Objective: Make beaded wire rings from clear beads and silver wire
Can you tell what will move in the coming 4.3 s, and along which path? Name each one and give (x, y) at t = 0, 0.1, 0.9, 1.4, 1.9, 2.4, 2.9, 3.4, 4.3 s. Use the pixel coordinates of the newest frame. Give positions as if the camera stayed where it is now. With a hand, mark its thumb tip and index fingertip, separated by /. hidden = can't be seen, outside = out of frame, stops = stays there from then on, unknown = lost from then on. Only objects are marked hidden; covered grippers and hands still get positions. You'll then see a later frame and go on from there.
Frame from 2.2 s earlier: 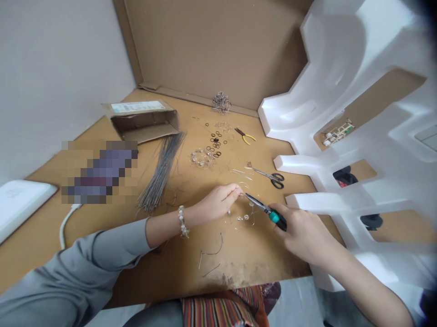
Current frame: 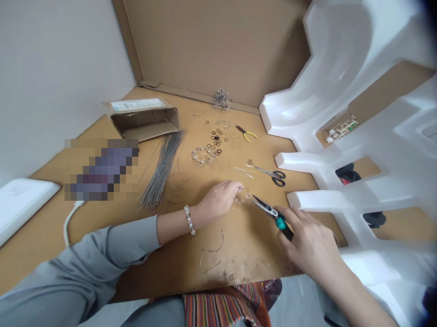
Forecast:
green-handled needle-nose pliers: (278, 219) (276, 223) (277, 210) (262, 199) (276, 196) stops
beaded wire ring: (240, 195) (241, 194) (245, 199) (240, 201) (235, 196) (238, 201) (239, 203) (236, 204) (234, 208)
left hand: (236, 191)/(242, 191) (236, 192)/(242, 191) (237, 196)/(245, 194) (238, 186)/(241, 189) (235, 184)/(236, 181) (231, 185)/(234, 183) (229, 189)/(231, 186) (236, 195)/(241, 194) (230, 187)/(240, 184)
right hand: (284, 227)/(276, 211) (283, 230)/(274, 213) (278, 217)/(276, 204) (262, 202)/(265, 193) (248, 187)/(246, 189) (247, 189)/(244, 191) (246, 190)/(245, 193) (243, 193)/(241, 196) (241, 197)/(238, 199)

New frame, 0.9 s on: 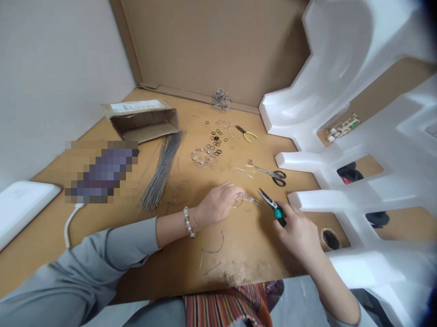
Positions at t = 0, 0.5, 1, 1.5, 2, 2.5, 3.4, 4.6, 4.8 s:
green-handled needle-nose pliers: (277, 211) (263, 199) (277, 197) stops
beaded wire ring: (244, 200) (239, 202) (235, 197) (238, 202) (239, 203) (236, 204) (234, 208) stops
left hand: (236, 197)/(244, 195) (238, 186)/(240, 189) (235, 184)/(236, 182) (231, 185)/(234, 183) (229, 189)/(231, 187) (236, 195)/(241, 195) (229, 188)/(240, 184) (234, 189)/(239, 189) (235, 191)/(240, 191)
right hand: (279, 217)/(276, 204) (262, 202)/(265, 193) (248, 188)/(245, 189) (247, 189)/(244, 191) (246, 190)/(245, 193) (242, 193)/(240, 197) (241, 198)/(238, 199) (248, 195)/(242, 192) (249, 194)/(242, 191)

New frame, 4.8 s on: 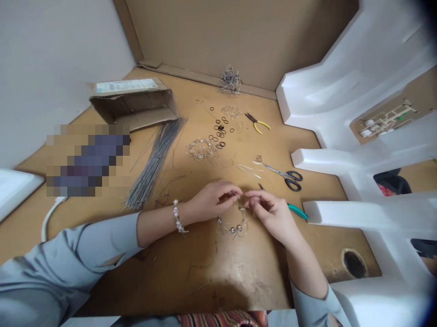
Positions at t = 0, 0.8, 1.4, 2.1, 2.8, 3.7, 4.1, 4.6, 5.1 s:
beaded wire ring: (233, 217) (235, 217) (232, 211) (230, 202) (233, 205) (234, 213) (234, 215) (234, 216) (232, 219)
left hand: (236, 197)/(242, 196) (236, 194)/(241, 193) (242, 195)/(238, 199) (239, 187)/(233, 195) (238, 187)/(235, 193) (241, 196)/(231, 207) (241, 197)/(231, 208) (241, 197)/(235, 209) (242, 199)/(235, 211)
right hand: (253, 203)/(244, 197) (250, 205)/(243, 199) (247, 203)/(246, 192) (250, 211)/(242, 196) (256, 198)/(248, 199) (248, 207)/(248, 206) (248, 209)/(248, 207) (248, 209)/(247, 210) (246, 208)/(245, 211)

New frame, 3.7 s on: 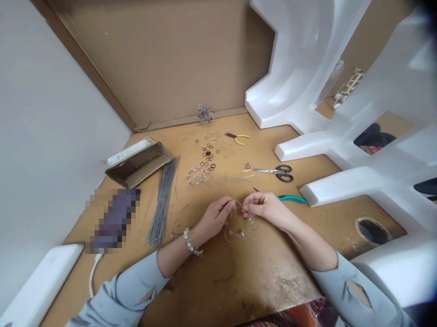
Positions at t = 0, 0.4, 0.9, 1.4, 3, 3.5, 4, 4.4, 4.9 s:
short silver wire piece: hidden hidden hidden hidden hidden hidden hidden (250, 179) (242, 192)
left hand: (235, 203)/(231, 215) (235, 204)/(231, 216) (235, 203)/(235, 216) (237, 205)/(235, 218) (196, 180)/(199, 185) (240, 180)/(241, 181) (242, 175)/(244, 176) (244, 184)/(241, 188) (239, 185)/(238, 189)
right hand: (243, 210)/(244, 209) (243, 211)/(244, 210) (244, 211)/(245, 213) (243, 212)/(245, 215) (252, 200)/(245, 198) (267, 181)/(262, 179) (271, 182)/(264, 180) (264, 185)/(258, 180) (265, 185)/(259, 180)

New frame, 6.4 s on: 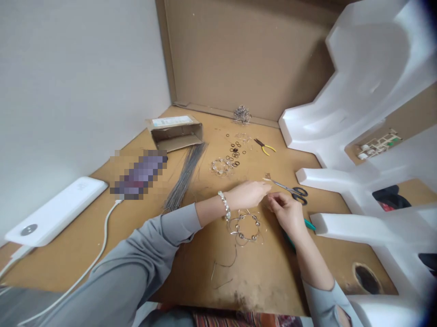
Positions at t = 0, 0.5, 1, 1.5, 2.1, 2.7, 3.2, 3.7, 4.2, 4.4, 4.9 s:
green-handled needle-nose pliers: (294, 227) (294, 227) (294, 227) (294, 227) (294, 227) (285, 219) (289, 216) (314, 213) (311, 210) (312, 210) (312, 214)
short silver wire piece: (268, 188) (270, 193) (272, 192) (273, 192) (272, 194) (271, 193) (270, 195) (275, 197) (273, 200) stops
left hand: (265, 194)/(266, 196) (269, 192)/(267, 193) (271, 191)/(267, 192) (272, 189)/(267, 191) (271, 196)/(268, 196) (273, 194)/(268, 194) (273, 191)/(268, 192) (274, 195)/(268, 195) (274, 198)/(268, 197) (274, 198)/(268, 197) (274, 201)/(268, 200)
right hand: (269, 198)/(267, 199) (271, 198)/(271, 198) (274, 198)/(275, 199) (277, 199)/(276, 200) (278, 196)/(275, 199) (282, 218)/(289, 205) (298, 228)/(295, 218) (327, 214)/(323, 201) (324, 211)/(319, 198) (327, 212)/(319, 198) (327, 213)/(319, 201)

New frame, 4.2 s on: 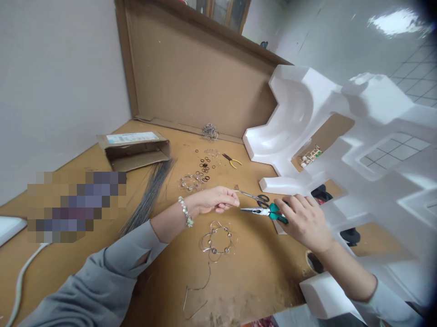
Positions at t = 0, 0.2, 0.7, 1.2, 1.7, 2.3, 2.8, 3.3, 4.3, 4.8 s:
green-handled needle-nose pliers: (270, 212) (271, 212) (271, 215) (270, 216) (277, 218) (282, 218) (277, 211) (267, 212) stops
left hand: (240, 206)/(235, 206) (240, 206)/(235, 206) (240, 209)/(235, 209) (240, 211)/(235, 210) (245, 210)/(242, 214) (241, 212)/(237, 212) (239, 205)/(233, 205) (240, 210)/(234, 209) stops
right hand: (277, 211)/(273, 201) (279, 211)/(273, 201) (280, 212)/(273, 203) (279, 212)/(273, 204) (290, 226)/(286, 227) (297, 229)/(294, 227) (287, 213)/(280, 199) (279, 211)/(271, 201) stops

